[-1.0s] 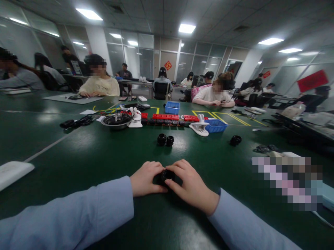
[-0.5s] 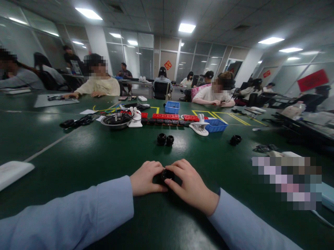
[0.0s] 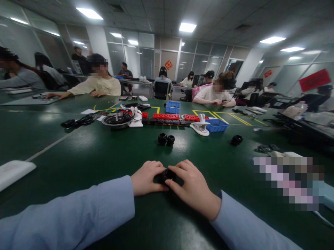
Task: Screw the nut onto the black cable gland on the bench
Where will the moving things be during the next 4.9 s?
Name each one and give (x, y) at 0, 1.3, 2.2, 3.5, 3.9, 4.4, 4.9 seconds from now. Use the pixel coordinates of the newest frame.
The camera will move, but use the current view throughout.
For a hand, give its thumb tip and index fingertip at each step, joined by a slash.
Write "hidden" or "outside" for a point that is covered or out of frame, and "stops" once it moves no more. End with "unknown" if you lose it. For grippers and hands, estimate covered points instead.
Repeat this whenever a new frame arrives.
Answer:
right hand: (167, 180)/(167, 169) (161, 193)/(157, 181) (178, 161)/(179, 156) (168, 182)/(165, 174) stops

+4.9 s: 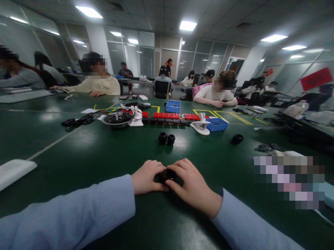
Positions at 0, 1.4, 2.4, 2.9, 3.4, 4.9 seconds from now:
right hand: (168, 181)/(167, 171) (162, 199)/(162, 197) (173, 167)/(170, 162) unknown

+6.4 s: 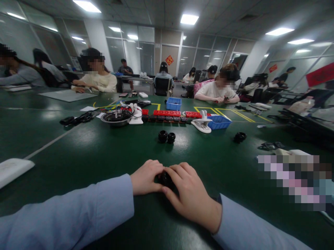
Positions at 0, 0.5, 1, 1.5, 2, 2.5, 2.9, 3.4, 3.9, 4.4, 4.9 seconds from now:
right hand: (165, 187)/(163, 173) (162, 202)/(161, 198) (180, 162)/(180, 154) (172, 177)/(170, 163) (170, 183)/(166, 172) (170, 184)/(166, 172) (170, 185)/(166, 172) (170, 185)/(166, 172) (170, 184)/(166, 172) (161, 197)/(158, 184) (178, 168)/(177, 166)

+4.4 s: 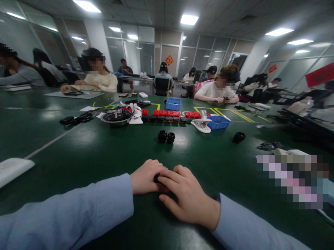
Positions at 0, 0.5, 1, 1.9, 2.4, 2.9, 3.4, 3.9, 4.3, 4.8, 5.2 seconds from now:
right hand: (161, 196)/(157, 183) (177, 167)/(176, 166) (176, 166)/(174, 163) (169, 182)/(164, 170) (168, 182)/(164, 170) (168, 182)/(164, 170) (168, 182)/(164, 171) (168, 181)/(164, 171) (163, 189)/(158, 175) (163, 199)/(171, 200) (177, 165)/(178, 154)

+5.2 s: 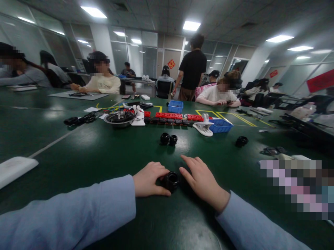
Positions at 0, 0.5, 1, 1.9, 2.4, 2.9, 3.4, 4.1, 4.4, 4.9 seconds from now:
right hand: (180, 167)/(180, 157) (172, 184)/(169, 172) stops

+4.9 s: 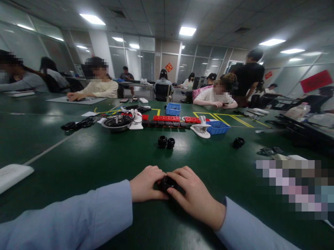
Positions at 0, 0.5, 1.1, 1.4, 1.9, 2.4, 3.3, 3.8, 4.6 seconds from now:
right hand: (170, 189)/(165, 177) (170, 189)/(165, 177) (169, 192)/(162, 179) (164, 206)/(156, 190) (176, 174)/(176, 176) (173, 179)/(169, 172) (170, 188)/(164, 177) stops

